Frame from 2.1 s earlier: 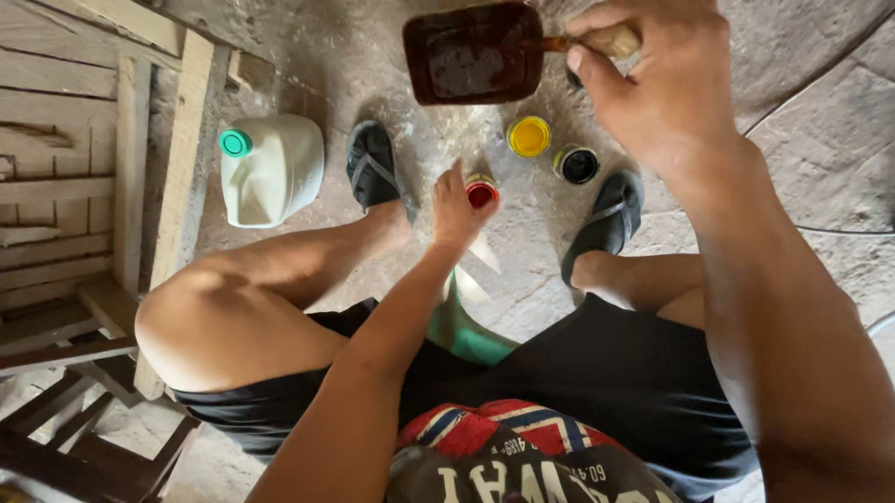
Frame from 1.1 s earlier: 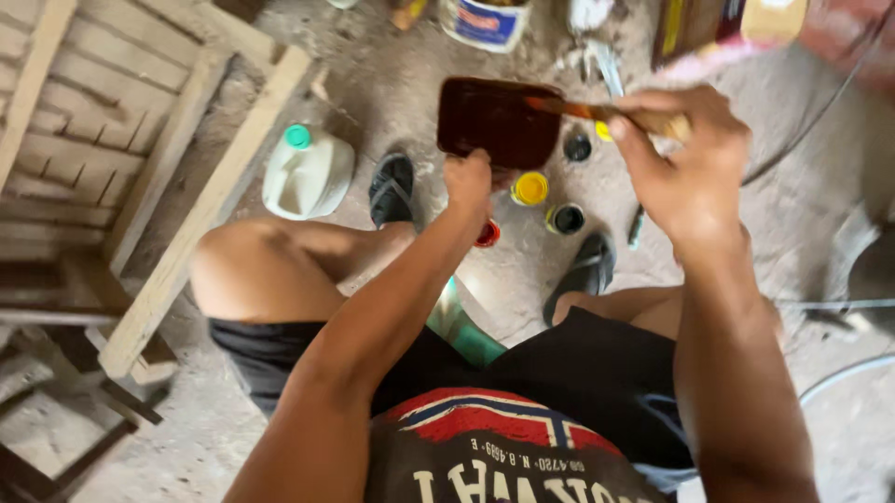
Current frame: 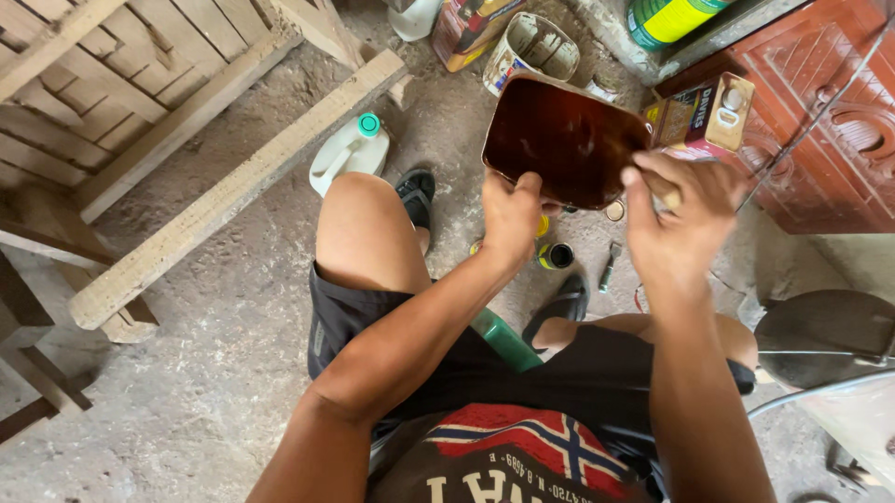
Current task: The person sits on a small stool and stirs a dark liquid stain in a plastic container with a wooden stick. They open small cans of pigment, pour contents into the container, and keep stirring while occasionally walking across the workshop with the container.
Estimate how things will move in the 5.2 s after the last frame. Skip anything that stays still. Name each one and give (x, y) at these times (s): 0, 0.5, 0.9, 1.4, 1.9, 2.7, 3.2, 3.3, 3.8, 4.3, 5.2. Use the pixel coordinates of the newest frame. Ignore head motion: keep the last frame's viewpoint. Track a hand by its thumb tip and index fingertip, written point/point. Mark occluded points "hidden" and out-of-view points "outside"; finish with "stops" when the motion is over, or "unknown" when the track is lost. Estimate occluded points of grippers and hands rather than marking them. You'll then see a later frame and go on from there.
rectangular plastic container of dark stain: (565, 141) (564, 136) (581, 138) (601, 141) (594, 139) (597, 135) (601, 129) (599, 130) (598, 139) (577, 140) (573, 148)
wooden stirring stick: (643, 176) (618, 171) (709, 175) (715, 187) (635, 188) (750, 193) (761, 206) (758, 205) (635, 189) (604, 182) (626, 183)
left hand: (535, 175)/(537, 160) (538, 169)/(532, 151) (550, 171)/(562, 164) (559, 173)/(574, 172) (556, 171)/(563, 159) (561, 168)/(576, 165) (562, 164)/(576, 158) (560, 164)/(574, 158) (557, 168)/(545, 149) (548, 168)/(530, 161) (548, 172)/(525, 171)
right hand: (623, 178)/(634, 170) (608, 169)/(620, 155) (704, 191)/(723, 176) (693, 195)/(713, 179) (638, 192)/(648, 183) (762, 210)/(784, 199) (772, 231)/(802, 224) (769, 228)/(797, 222) (631, 187)/(644, 178) (614, 180)/(622, 171) (614, 177)/(618, 170)

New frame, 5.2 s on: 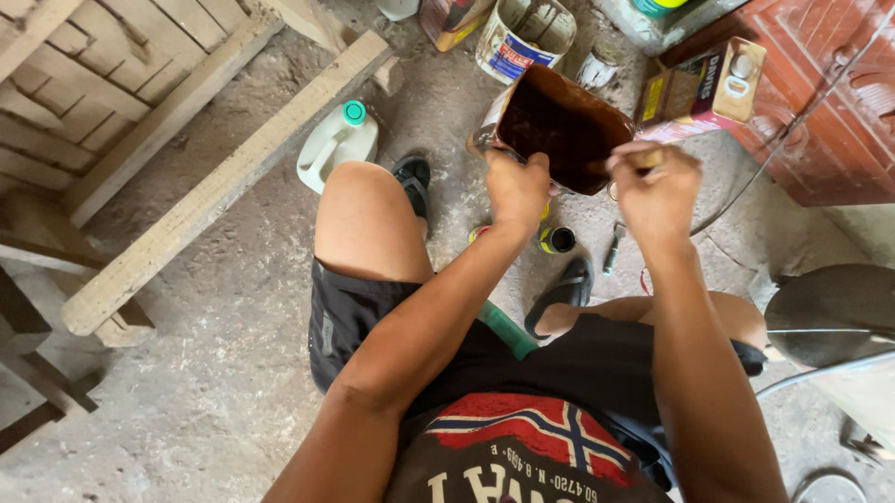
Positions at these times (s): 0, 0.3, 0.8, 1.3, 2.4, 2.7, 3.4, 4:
rectangular plastic container of dark stain: (559, 129) (556, 129) (558, 129) (560, 129) (603, 113) (607, 102) (576, 121) (518, 129)
wooden stirring stick: (624, 162) (634, 157) (628, 160) (631, 161) (773, 144) (788, 174) (668, 125) (564, 143)
left hand: (539, 154)/(516, 154) (539, 153)/(516, 155) (538, 154)/(515, 155) (543, 153)/(517, 155) (561, 145)/(566, 135) (558, 143)/(563, 134) (540, 152)/(543, 142) (511, 146)/(511, 146)
right hand: (608, 157)/(612, 149) (608, 158)/(610, 149) (606, 159)/(611, 149) (614, 159)/(619, 149) (818, 182)/(832, 164) (820, 233)/(844, 213) (683, 148)/(709, 130) (686, 177)/(717, 140)

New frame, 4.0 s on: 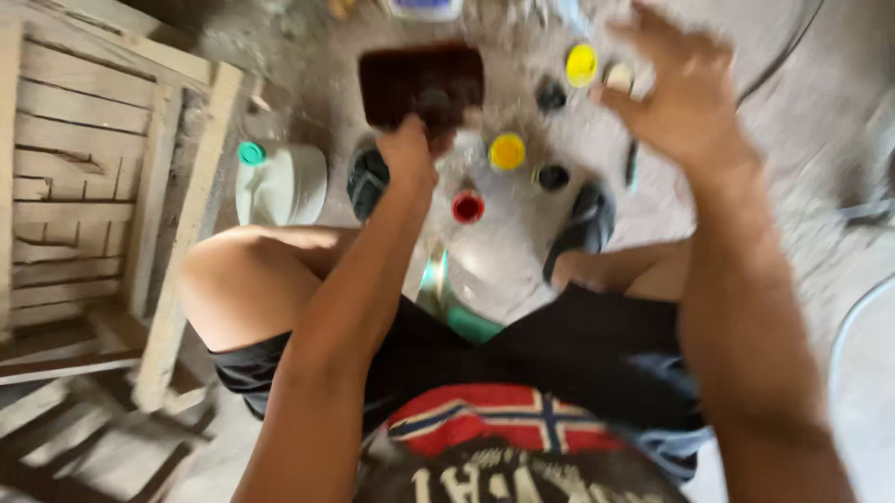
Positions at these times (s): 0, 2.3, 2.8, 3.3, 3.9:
round metal can lid, red-tinted: (618, 77) (613, 108) (444, 218) stops
left hand: (419, 111)/(426, 108) (632, 112)/(635, 65) (457, 232)/(451, 197) (462, 233)/(451, 197) (465, 218)/(442, 183)
right hand: (599, 91)/(616, 26) (719, 147)/(744, 107) (648, 193)/(662, 173) (647, 141)/(655, 142) (619, 127)/(631, 128)

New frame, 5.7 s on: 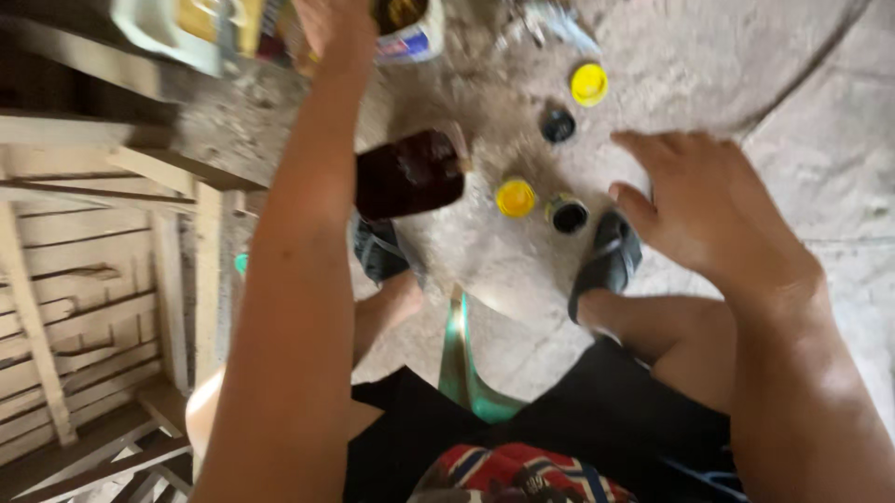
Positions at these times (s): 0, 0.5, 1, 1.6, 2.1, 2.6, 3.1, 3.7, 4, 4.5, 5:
round yellow can lid: (589, 84) (589, 84) (589, 84) (589, 84) (589, 84) (600, 104) (611, 125) (516, 202) stops
right hand: (617, 189)/(619, 134) (651, 197)/(658, 143) (744, 200)/(759, 138) (767, 284)/(821, 195) (781, 261)/(822, 200) (765, 255)/(805, 194) (753, 262)/(777, 186) (683, 233)/(695, 195) (552, 207)/(566, 181) (513, 195)/(541, 171) (514, 193)/(554, 159)

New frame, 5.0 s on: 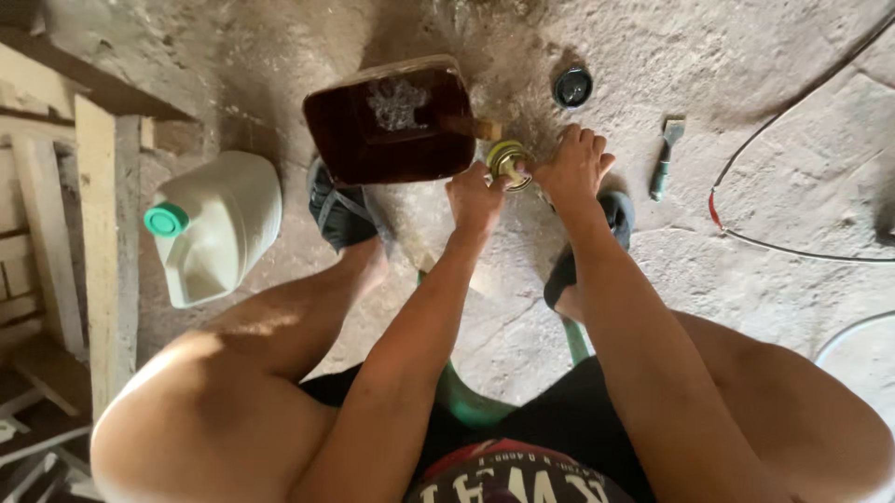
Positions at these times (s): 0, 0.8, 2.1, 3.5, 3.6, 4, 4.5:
small can of yellow pigment: (509, 163) hidden outside hidden hidden hidden hidden
round yellow can lid: (510, 166) hidden outside hidden hidden hidden hidden
left hand: (516, 167)/(493, 167) (553, 177)/(558, 150) outside (314, 372)/(275, 329) (146, 486)/(63, 469) outside (113, 496)/(60, 494)
right hand: (510, 159)/(562, 123) (760, 111)/(850, 40) (799, 150)/(885, 89) (795, 146)/(864, 97) outside (805, 130)/(860, 89) (514, 252)/(523, 219)

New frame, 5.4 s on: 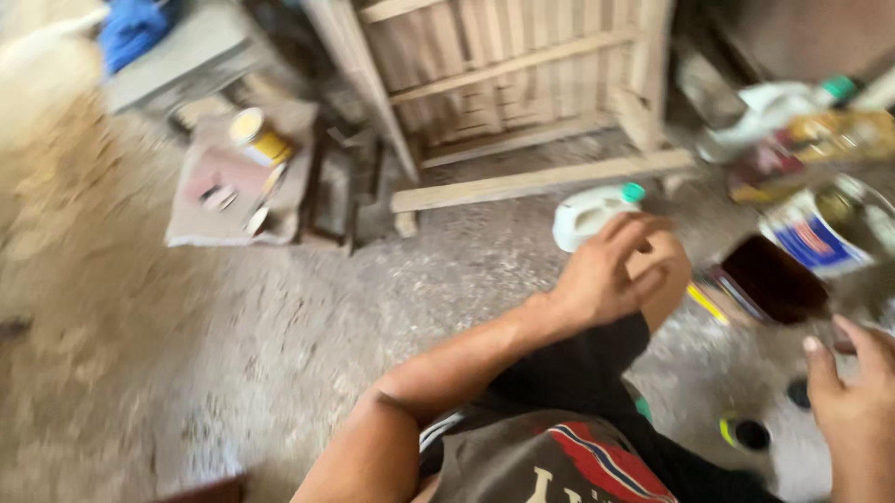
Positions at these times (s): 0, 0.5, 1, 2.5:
left hand: (664, 268)/(666, 221) (501, 253)/(493, 241) (480, 351)/(481, 352) (715, 452)/(773, 422)
right hand: (811, 348)/(834, 334) (791, 326)/(813, 310) (794, 324)/(820, 302) outside

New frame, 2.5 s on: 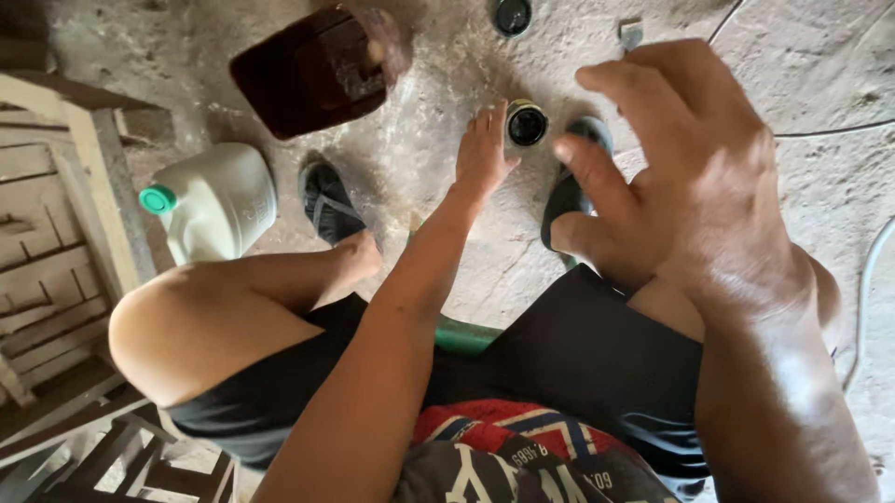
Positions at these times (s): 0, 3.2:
wooden stirring stick: (373, 54) (376, 12)
right hand: (571, 169)/(595, 81) outside

